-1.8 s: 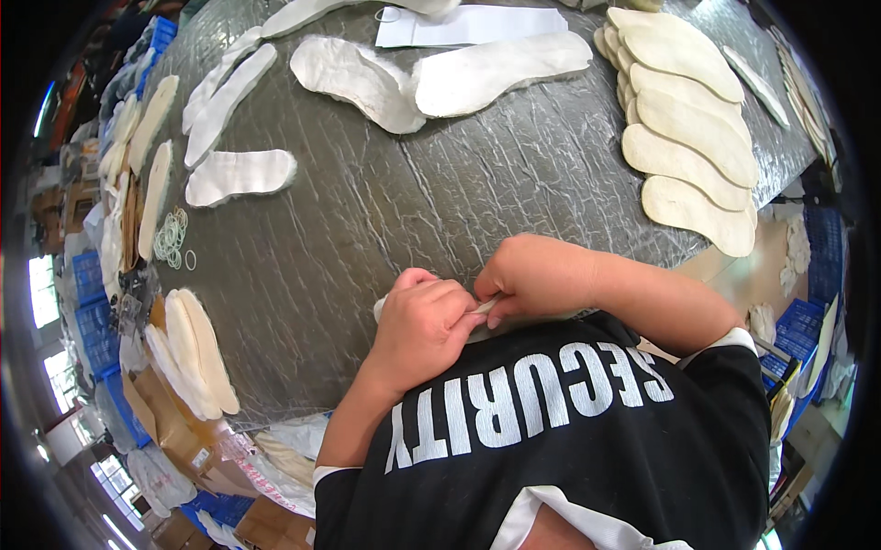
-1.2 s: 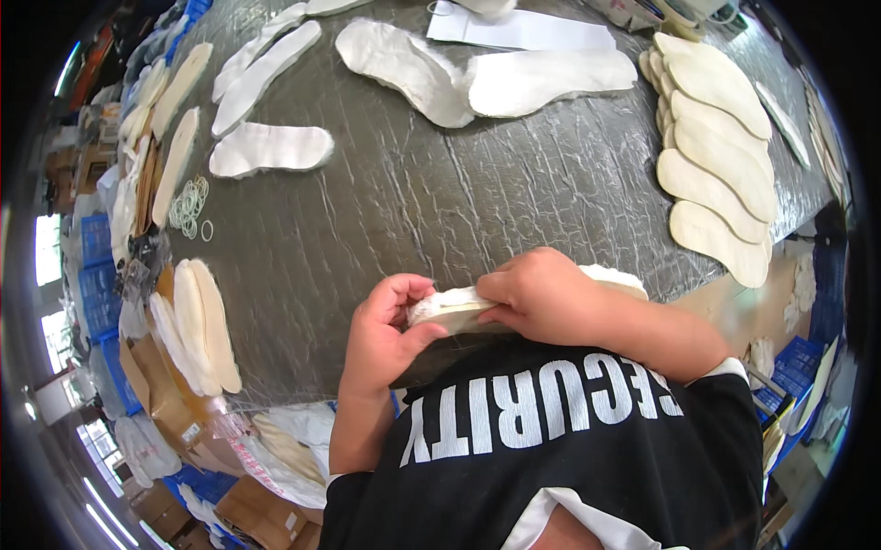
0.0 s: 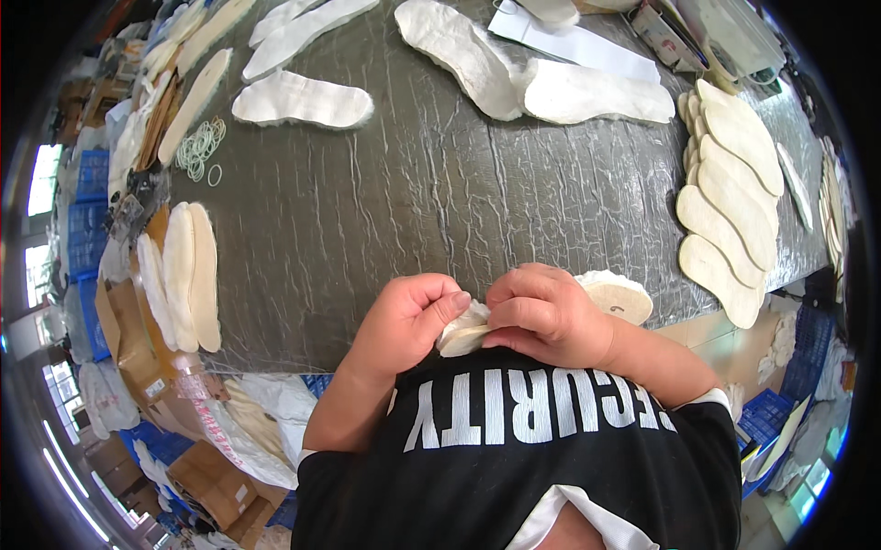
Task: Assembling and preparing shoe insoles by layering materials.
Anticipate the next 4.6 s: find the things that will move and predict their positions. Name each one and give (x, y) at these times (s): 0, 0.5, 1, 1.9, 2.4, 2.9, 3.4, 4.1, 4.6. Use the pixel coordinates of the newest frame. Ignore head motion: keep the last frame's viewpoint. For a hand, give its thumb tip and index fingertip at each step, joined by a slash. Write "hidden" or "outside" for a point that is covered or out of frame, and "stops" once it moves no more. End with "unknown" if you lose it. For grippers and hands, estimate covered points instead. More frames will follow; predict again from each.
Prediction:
cream insole with white fur layer attached: (599, 298) (597, 298) (599, 299) (520, 308) (497, 266) (521, 277) (294, 99) (194, 60) (194, 60)
white fur insole liner: (303, 100) (303, 100) (303, 100) (303, 100) (303, 100) (303, 100) (303, 102) (302, 105) (452, 242)
left hand: (466, 304)/(457, 319) (463, 293)/(451, 306) (462, 287)/(458, 292) (455, 286)/(454, 281) (428, 261)/(398, 227) (476, 294)/(482, 238) (179, 142)/(174, 111) (354, 136)/(356, 120) (371, 322)/(398, 315)
right hand: (489, 346)/(496, 325) (482, 336)/(489, 317) (479, 317)/(498, 302) (481, 298)/(491, 281) (491, 296)/(487, 226) (504, 333)/(507, 241) (592, 291)/(610, 244) (592, 295)/(604, 263) (556, 226)/(566, 191)

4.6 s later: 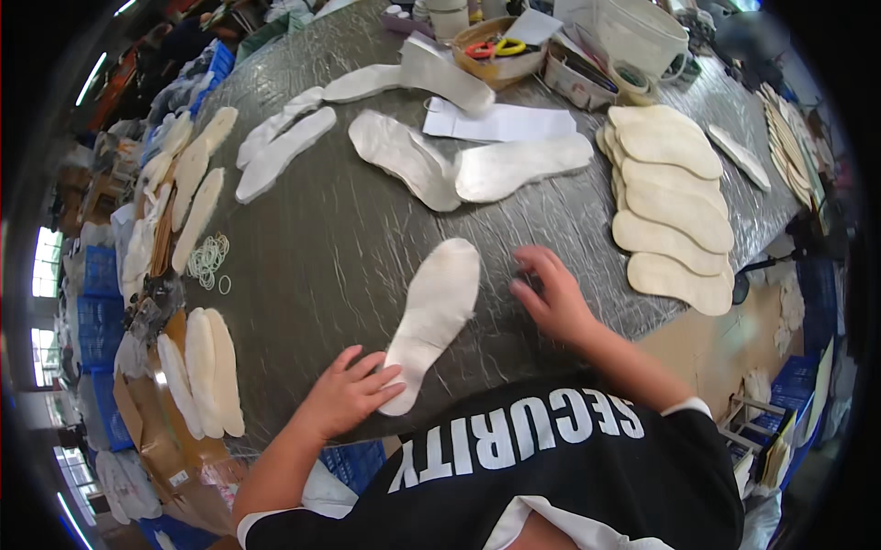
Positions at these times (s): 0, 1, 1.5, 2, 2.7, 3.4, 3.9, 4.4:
white fur insole liner: (432, 322) (508, 314) (535, 316) (535, 316) (535, 316) (546, 307) (546, 300) (548, 295)
cream felt insole marked 6: (679, 283) (679, 283) (678, 281) (790, 322) (536, 369) (493, 324) (510, 320) (511, 320)
left hand: (375, 397)/(397, 389) (428, 341)/(448, 329) (617, 253)/(632, 242) (640, 237)/(638, 235) (509, 386)/(496, 334) (450, 390)/(446, 332) (459, 374)/(469, 327) (461, 373)/(474, 325)
right hand: (515, 289)/(517, 257) (575, 314)/(576, 300) (668, 295)/(669, 289) (813, 337)/(814, 334) (595, 345)/(574, 333) (577, 292)/(559, 285) (574, 309)/(549, 298) (575, 312)/(546, 301)

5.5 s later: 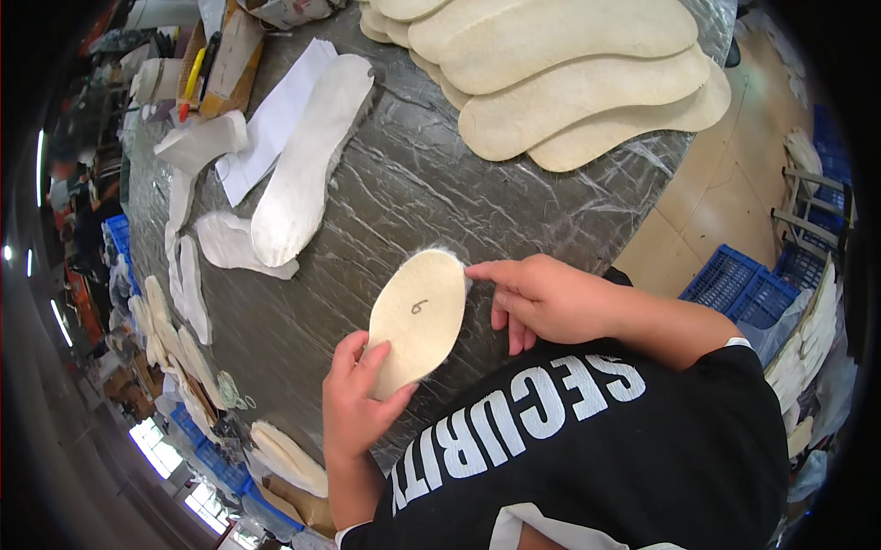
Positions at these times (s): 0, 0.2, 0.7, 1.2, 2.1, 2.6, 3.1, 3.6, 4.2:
white fur insole liner: (457, 268) (461, 255) (419, 365) (438, 331) (442, 347) (448, 361) (453, 350) (458, 341) (471, 322)
cream felt insole marked 6: (416, 323) (415, 314) (407, 314) (407, 313) (416, 308) (431, 304) (430, 303) (434, 303) (442, 302)
left hand: (409, 386)/(385, 346) (404, 381)/(383, 339) (394, 379)/(376, 333) (396, 377)/(377, 330) (406, 363)/(392, 327) (431, 363)/(405, 322) (425, 367)/(409, 326) (421, 368)/(408, 326) (437, 365)/(417, 320)
right hand: (508, 300)/(468, 276) (507, 296)/(469, 271) (490, 338)/(449, 336) (488, 331)/(457, 319) (469, 323)/(475, 329) (470, 326)/(476, 337) (470, 311)/(477, 306) (480, 307)/(480, 312) (479, 308)/(471, 316)

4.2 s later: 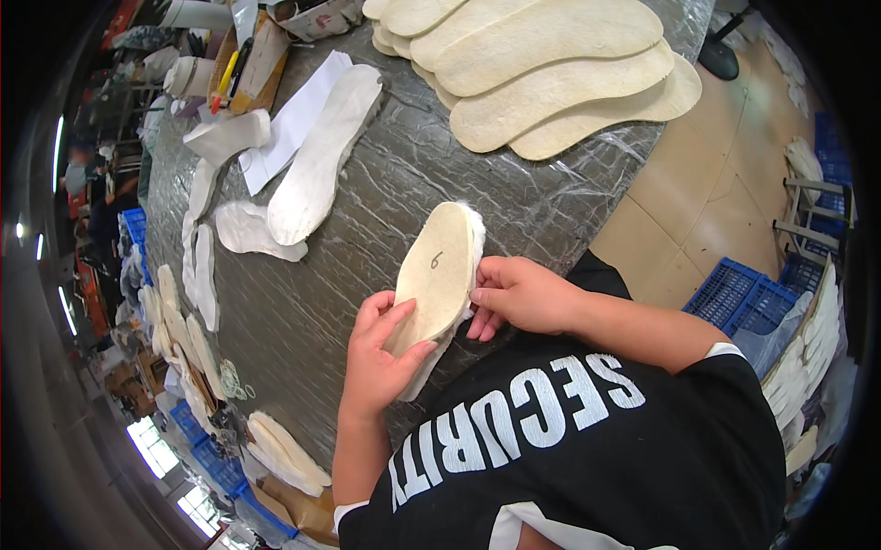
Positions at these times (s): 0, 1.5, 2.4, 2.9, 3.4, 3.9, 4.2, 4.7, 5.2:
white fur insole liner: (463, 309) (446, 295) (445, 288) (437, 310) (411, 302) (383, 311) (391, 304) (390, 315) (391, 316)
cream felt insole marked 6: (435, 289) (470, 310) (461, 315) (460, 324) (444, 315) (438, 281) (439, 284) stops
left hand: (429, 350)/(411, 305) (430, 364)/(405, 345) (429, 339)/(417, 339) (444, 338)/(428, 338) (384, 365)/(377, 358) (379, 324)/(388, 312) (388, 308)/(396, 310) (386, 324)/(392, 318) (383, 324)/(390, 318)
right hand: (469, 294)/(462, 302) (520, 276)/(509, 252) (529, 271)/(520, 242) (462, 310)/(457, 297) (474, 264)/(456, 250) (391, 301)/(388, 294) (404, 300)/(403, 293) (400, 305)/(398, 298) (403, 308)/(400, 301)

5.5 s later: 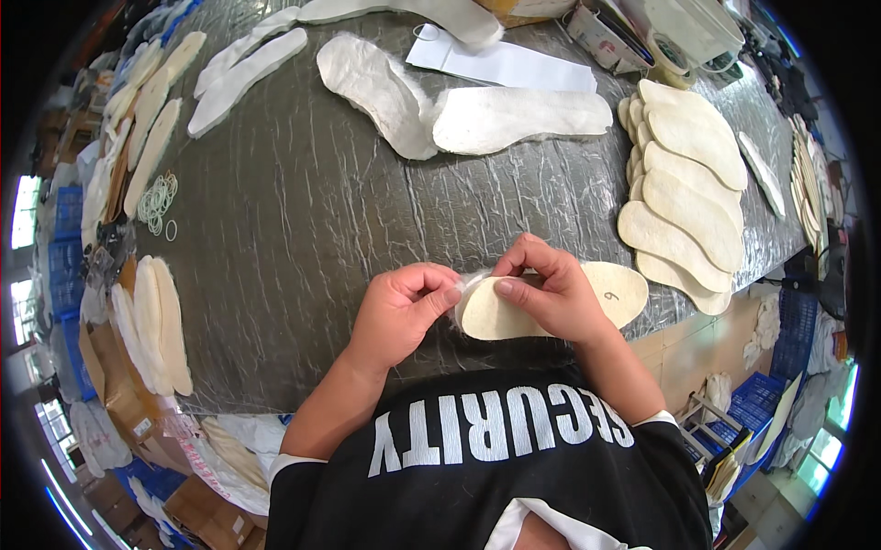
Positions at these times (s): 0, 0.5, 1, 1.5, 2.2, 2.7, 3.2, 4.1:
white fur insole liner: (468, 286) (465, 289) (470, 275) (475, 274) (455, 279) (433, 283) (442, 304) (465, 308)
cream felt insole marked 6: (551, 304) (553, 304) (560, 299) (525, 305) (512, 317) (508, 322) (536, 333) (498, 339)
left hand: (456, 291)/(457, 295) (456, 294)/(459, 296) (439, 298)/(437, 298) (423, 302)/(416, 303) (381, 290)/(382, 291) (382, 284)/(393, 284) (373, 274)/(380, 279) (359, 309)/(364, 308)
right hand: (495, 290)/(495, 282) (490, 293)/(495, 281) (474, 314)/(500, 273) (508, 303)/(514, 277) (489, 321)/(495, 293) (466, 333)/(475, 306) (474, 399)/(480, 378) (516, 333)/(516, 302)

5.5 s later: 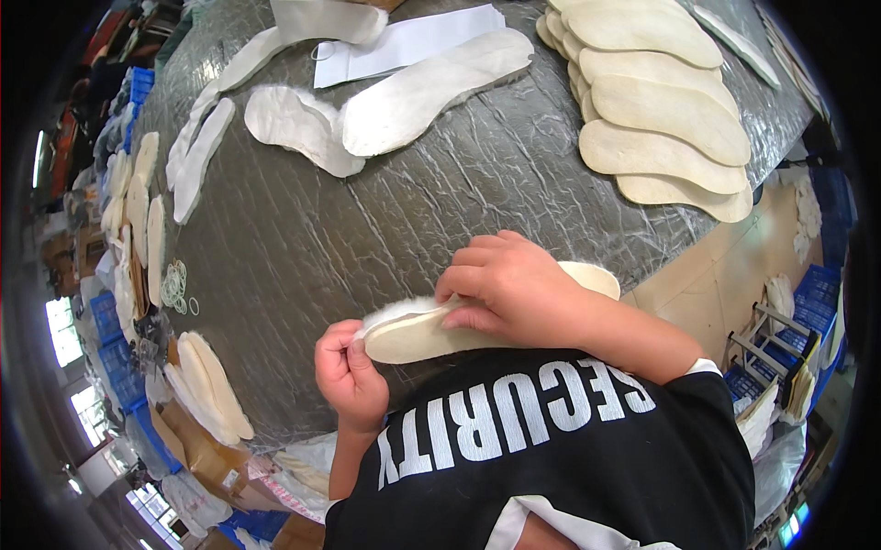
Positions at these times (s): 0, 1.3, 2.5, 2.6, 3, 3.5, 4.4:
cream felt insole marked 6: (475, 319) (491, 311) (495, 307) (496, 308) (499, 309) stops
left hand: (353, 340)/(352, 335) (381, 320)/(376, 331) (383, 313)/(377, 327) (384, 315)/(377, 327) (388, 317)/(382, 328) (385, 307)/(382, 318) (393, 317)/(384, 326)
right hand: (452, 326)/(451, 300) (453, 343)/(451, 332) (449, 328)/(445, 290) (450, 330)/(445, 286) (454, 326)/(448, 293) (453, 340)/(435, 325) (453, 322)/(451, 305)

